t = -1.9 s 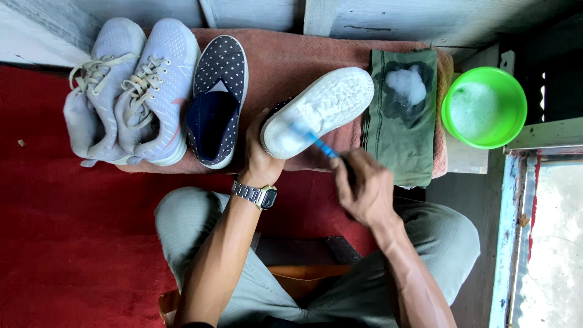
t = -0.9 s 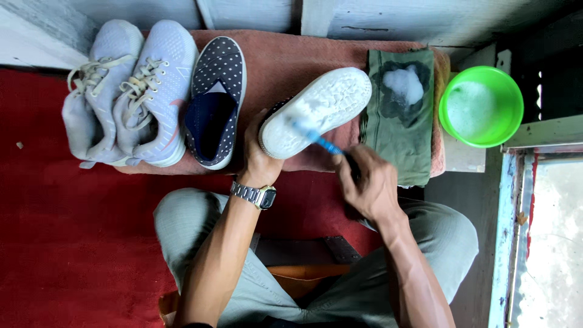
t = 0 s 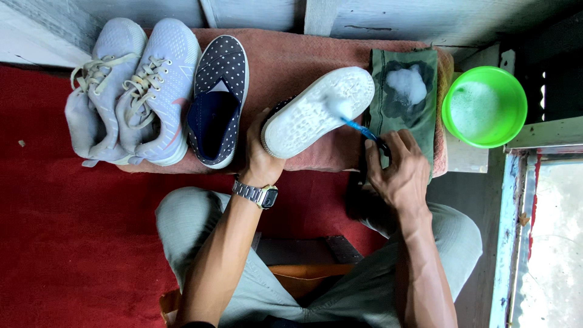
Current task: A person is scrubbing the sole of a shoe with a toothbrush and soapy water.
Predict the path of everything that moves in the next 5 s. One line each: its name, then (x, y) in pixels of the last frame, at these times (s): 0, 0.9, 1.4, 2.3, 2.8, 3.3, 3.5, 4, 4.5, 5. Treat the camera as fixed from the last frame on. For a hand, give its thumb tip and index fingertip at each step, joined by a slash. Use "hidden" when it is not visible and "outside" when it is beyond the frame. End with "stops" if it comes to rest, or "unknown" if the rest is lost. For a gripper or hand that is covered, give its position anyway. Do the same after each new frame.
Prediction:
blue toothbrush: (367, 133) (330, 150) (327, 140) (346, 139) (334, 142) (334, 145) (372, 125) (353, 133) (340, 137) (347, 130)
right hand: (372, 142)/(377, 145) (330, 160)/(335, 161) (327, 150)/(333, 153) (351, 149)/(351, 140) (340, 156)/(341, 150) (340, 159)/(340, 153) (376, 138)/(378, 135) (357, 145)/(361, 140) (344, 152)/(345, 145) (350, 145)/(353, 141)

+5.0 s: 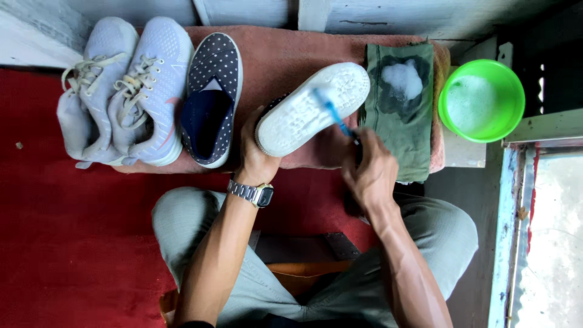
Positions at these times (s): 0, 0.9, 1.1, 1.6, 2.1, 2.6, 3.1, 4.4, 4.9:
blue toothbrush: (343, 127) (358, 122) (339, 128) (336, 134) (353, 134) (338, 138) (323, 154) (357, 127) (360, 121)
left hand: (288, 138)/(263, 112) (290, 135)/(268, 110) (289, 139)/(266, 113) (289, 138)/(266, 112) (288, 136)/(268, 112) (289, 138)/(267, 111) (292, 135)/(265, 107) (263, 102)/(269, 103) (262, 105)/(269, 106)
right hand: (346, 142)/(350, 138) (358, 130)/(362, 126) (339, 141)/(341, 138) (339, 145)/(339, 144) (355, 151)/(357, 149) (339, 153)/(343, 147) (330, 165)/(330, 161) (357, 138)/(364, 135) (361, 134)/(365, 130)

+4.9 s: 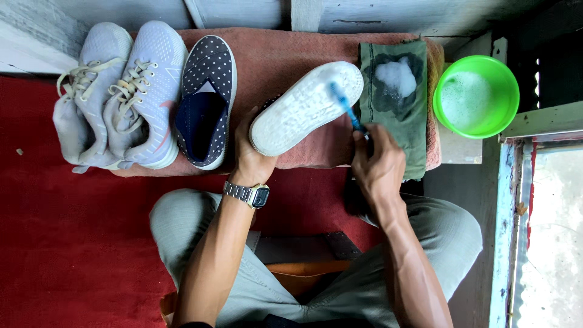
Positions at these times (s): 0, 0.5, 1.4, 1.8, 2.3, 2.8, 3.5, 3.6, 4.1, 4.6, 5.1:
blue toothbrush: (354, 120) (364, 117) (363, 114) (340, 127) (335, 126) (335, 125) (353, 109) (346, 115) (348, 116) (348, 116) (367, 104)
left hand: (257, 107)/(263, 108) (253, 105)/(262, 106) (253, 109)/(260, 110) (260, 114)/(261, 111) (265, 117)/(261, 112) (253, 109)/(260, 110) (267, 117)/(263, 113) (278, 128)/(262, 114) (249, 112)/(255, 112) (248, 112)/(256, 113) (255, 108)/(262, 111)
right hand: (356, 134)/(360, 129) (370, 130)/(369, 128) (368, 128)/(368, 124) (341, 138)/(343, 134) (335, 135)/(339, 130) (333, 134)/(336, 130) (357, 120)/(359, 117) (347, 126)/(349, 122) (348, 125)/(351, 120) (349, 129)/(351, 125) (372, 114)/(371, 112)

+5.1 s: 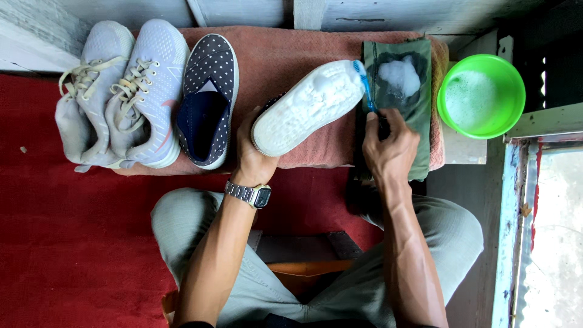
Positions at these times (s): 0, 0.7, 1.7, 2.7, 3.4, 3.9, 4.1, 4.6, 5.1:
blue toothbrush: (370, 104) (372, 112) (372, 116) (349, 120) (362, 110) (353, 111) (326, 133) (332, 129) (344, 121)
left hand: (256, 108)/(264, 110) (255, 110)/(262, 112) (256, 104)/(264, 105) (257, 105)/(266, 107) (281, 128)/(267, 113) (257, 109)/(265, 107) (270, 118)/(267, 111) (284, 130)/(268, 112) (287, 133)/(265, 110)
right hand: (374, 114)/(373, 112) (375, 124)/(376, 122) (378, 128)/(374, 131) (349, 130)/(352, 128) (366, 123)/(365, 120) (354, 125)/(356, 122) (323, 143)/(328, 143) (331, 145)/(332, 140) (342, 136)/(344, 135)

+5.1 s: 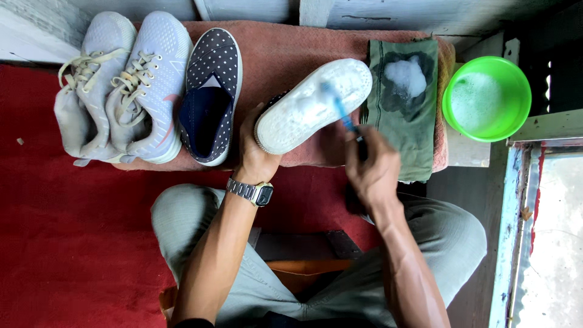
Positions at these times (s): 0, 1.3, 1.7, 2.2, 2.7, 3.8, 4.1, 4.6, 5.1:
blue toothbrush: (347, 120) (352, 126) (339, 133) (341, 133) (350, 126) (369, 107) (380, 106) (375, 107) (358, 114)
left hand: (289, 132)/(268, 108) (288, 132)/(267, 112) (281, 116)/(275, 110) (260, 105)/(267, 105) (287, 131)/(271, 112) (261, 106)/(265, 107) (257, 104)/(261, 106) (257, 105)/(262, 106) (272, 113)/(267, 109)
right hand: (345, 136)/(347, 134) (353, 138)/(355, 135) (339, 145)/(341, 141) (343, 145)/(344, 141) (350, 140)/(354, 135) (371, 119)/(373, 116) (381, 121)/(383, 118) (376, 119)/(377, 119) (357, 125)/(360, 121)

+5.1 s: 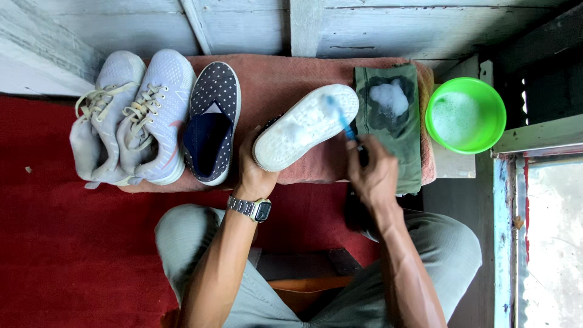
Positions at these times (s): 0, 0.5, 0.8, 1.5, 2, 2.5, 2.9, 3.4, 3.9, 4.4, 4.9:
blue toothbrush: (349, 133) (344, 139) (362, 130) (329, 151) (320, 159) (313, 163) (322, 155) (314, 158) stops
left hand: (270, 135)/(265, 131) (259, 126)/(265, 127) (253, 131)/(257, 130) (280, 145)/(264, 130) (285, 150)/(266, 132) stops
right hand: (348, 143)/(351, 139) (343, 151)/(346, 147) (365, 142)/(367, 139) (332, 164)/(334, 158) (321, 172)/(321, 167) (316, 176)/(316, 172) (322, 167)/(324, 164) (316, 172)/(316, 169) (314, 174)/(315, 170) (312, 172)/(313, 168) (316, 169)/(318, 167)

